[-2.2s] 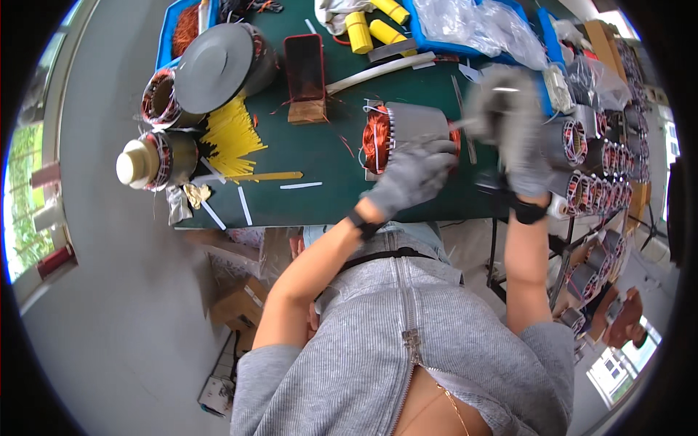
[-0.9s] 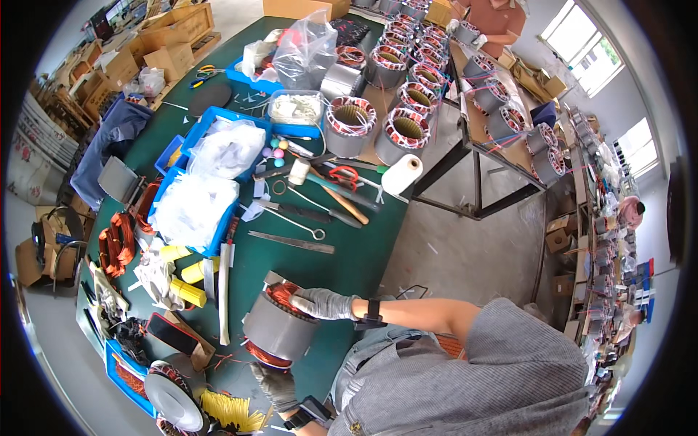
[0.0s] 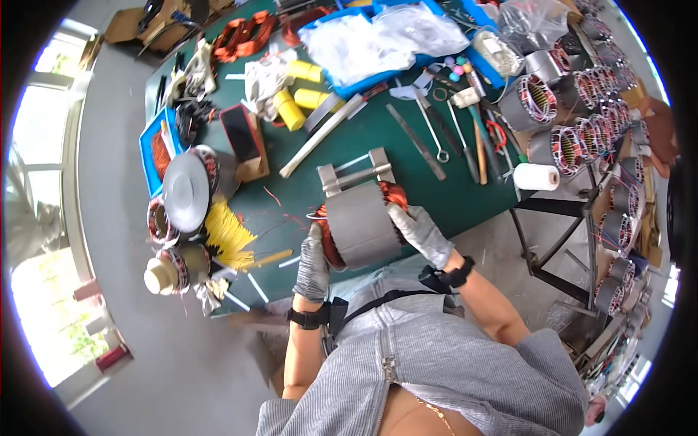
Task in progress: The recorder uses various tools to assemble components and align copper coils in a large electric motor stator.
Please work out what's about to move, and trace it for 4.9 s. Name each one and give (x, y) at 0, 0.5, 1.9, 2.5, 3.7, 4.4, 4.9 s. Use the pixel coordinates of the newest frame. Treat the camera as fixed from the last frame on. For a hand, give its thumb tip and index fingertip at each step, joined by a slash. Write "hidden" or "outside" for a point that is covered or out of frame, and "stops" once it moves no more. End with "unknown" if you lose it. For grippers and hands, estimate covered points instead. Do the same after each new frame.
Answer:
gray motor stator with loose copper windings: (361, 225) (368, 274) (355, 256) (345, 220) (330, 207) (339, 207) (349, 213)
long white plastic stick: (322, 134) (322, 134) (322, 134) (322, 134) (317, 152) (338, 176) (359, 174)
left hand: (312, 222)/(331, 217) (328, 268)/(342, 263) (316, 236)/(326, 238) (268, 246)/(251, 239) (312, 231)/(311, 226) (333, 225)/(332, 221) (352, 246)/(348, 238)
right hand: (390, 214)/(393, 225) (393, 261)/(393, 266) (390, 257)/(387, 242) (377, 186)/(377, 179) (348, 143)/(344, 133) (378, 220)/(364, 187) (401, 205)/(382, 164)

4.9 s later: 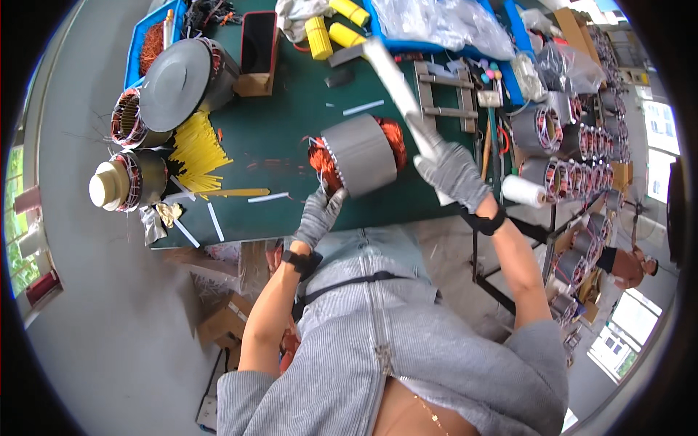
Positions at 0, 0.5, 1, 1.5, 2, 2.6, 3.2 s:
gray motor stator with loose copper windings: (359, 155) (356, 146) (353, 129) (344, 113) (346, 118) (352, 143) (350, 150)
long white plastic stick: (410, 111) (390, 112) (423, 70) (399, 90) (382, 83) (422, 77) (398, 123)
flat bamboo stick: (239, 193) (239, 193) (239, 193) (239, 193) (239, 193) (239, 193) (212, 171)
left hand: (341, 194)/(338, 184) (334, 173)/(334, 167) (323, 144)/(325, 139) (301, 116)/(307, 118) (310, 129)/(316, 139) (310, 150)/(317, 161) (209, 181)/(215, 178)
right hand: (420, 163)/(416, 116) (403, 163)/(400, 128) (410, 138)/(424, 94) (400, 134)/(414, 96) (382, 118)/(392, 89) (423, 145)/(424, 101) (405, 172)/(406, 135)

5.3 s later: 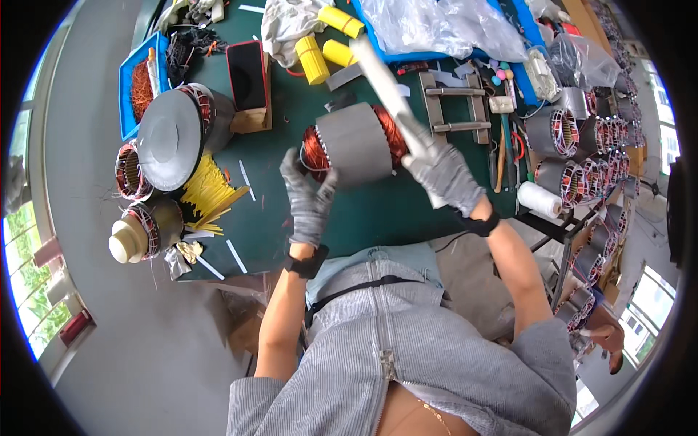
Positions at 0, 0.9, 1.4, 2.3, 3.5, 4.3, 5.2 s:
gray motor stator with loose copper windings: (353, 145) (355, 184) (353, 181) (336, 168) (390, 215) (403, 220) (414, 226)
long white plastic stick: (401, 114) (391, 148) (402, 141) (383, 133) (452, 172) (433, 171) (446, 178)
left hand: (336, 167)/(302, 146) (315, 186)/(328, 194) (306, 182)/(323, 181) (346, 162)/(323, 139) (417, 204)/(408, 184) (419, 243)/(415, 226) (438, 248)/(443, 239)
right hand: (410, 160)/(406, 120) (412, 210)/(412, 173) (422, 188)/(406, 147) (399, 176)/(400, 134) (451, 203)/(454, 186) (463, 214)/(454, 180) (461, 224)/(452, 202)

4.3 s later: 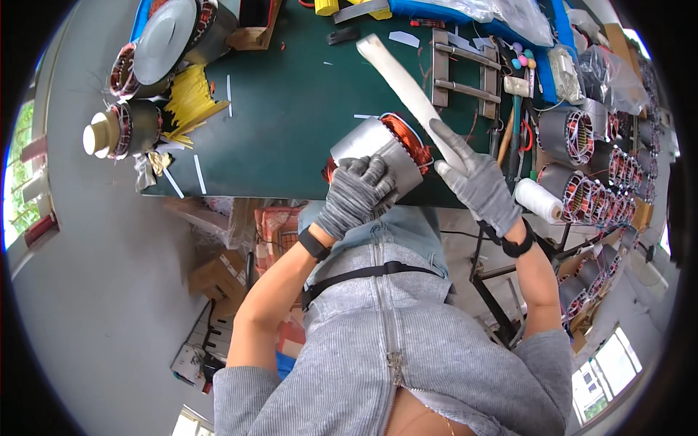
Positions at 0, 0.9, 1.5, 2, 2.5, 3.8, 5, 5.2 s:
gray motor stator with loose copper windings: (377, 161) (389, 175) (384, 160) (376, 151) (362, 134) (333, 101) (316, 87) (315, 118)
long white plastic stick: (421, 109) (436, 129) (435, 123) (463, 86) (421, 85) (425, 44) (364, 56) (353, 63)
left hand: (391, 198)/(390, 176) (412, 210)/(419, 201) (399, 194)/(399, 177) (376, 168)/(376, 146) (379, 165)/(378, 142) (347, 116)/(337, 92) (265, 93)/(291, 84) (262, 118)/(294, 113)
right hand: (447, 167)/(444, 126) (443, 187)/(438, 158) (439, 175)/(437, 144) (434, 154)/(439, 119) (435, 141)/(434, 108) (420, 90)/(418, 58) (383, 92)/(379, 60) (379, 122)/(374, 81)

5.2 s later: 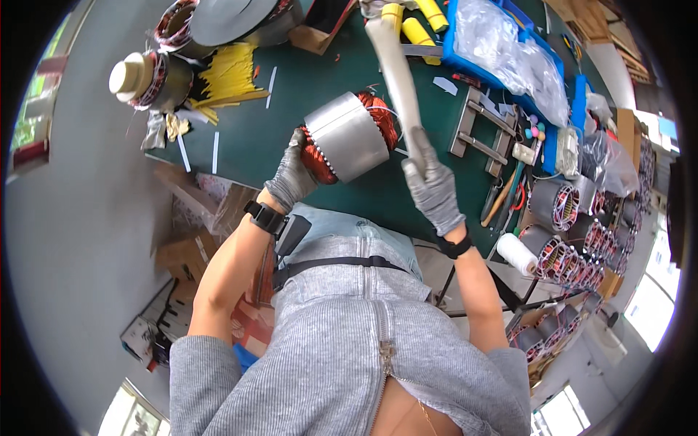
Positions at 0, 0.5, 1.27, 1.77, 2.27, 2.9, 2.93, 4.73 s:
gray motor stator with loose copper windings: (347, 137) (346, 137) (340, 122) (337, 113) (322, 98) (318, 122) (342, 122) (427, 198)
long white plastic stick: (406, 104) (414, 94) (434, 74) (389, 82) (399, 75) (427, 85) stops
left hand: (300, 123)/(327, 127) (305, 134)/(323, 136) (292, 111)/(312, 114) (297, 100)/(315, 114) (276, 82)/(291, 91) (299, 118)/(315, 121) (306, 132)/(318, 129) (223, 30)/(233, 28)
right hand: (410, 160)/(418, 125) (419, 140)/(415, 108) (416, 133)/(426, 98) (396, 119)/(395, 88) (381, 132)/(394, 100) (393, 90)/(402, 79) (385, 89)/(392, 83) (469, 203)/(456, 199)

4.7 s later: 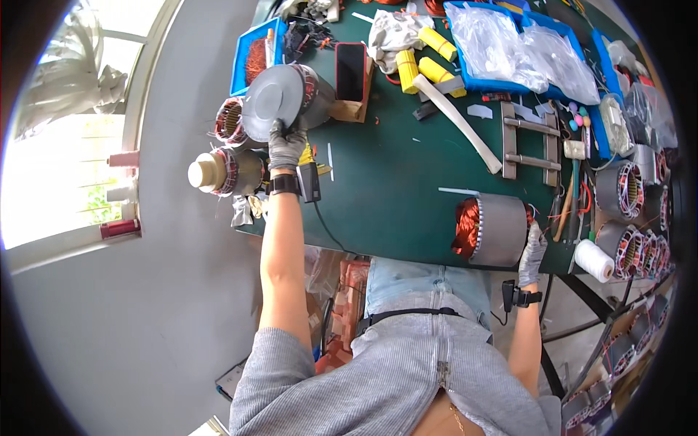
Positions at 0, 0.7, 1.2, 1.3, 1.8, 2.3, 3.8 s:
gray motor stator with loose copper windings: (496, 230) (495, 235) (498, 235) (496, 230) (450, 204) (431, 194) (429, 191)
round gray turntable disc: (273, 102) (419, 195) (423, 192) (423, 192) (423, 192) (423, 192) hidden
left hand: (280, 117)/(288, 112) (401, 215)/(400, 213) (474, 223)/(468, 224) (468, 212)/(466, 216) (415, 167)/(411, 168) (398, 189)/(410, 168) (419, 196)/(413, 175)
right hand: (535, 226)/(525, 224) (532, 232)/(522, 231) (536, 229)/(525, 223) (532, 225)/(522, 221) (420, 225)/(432, 211) (491, 207)/(492, 197) (579, 221)/(587, 214)

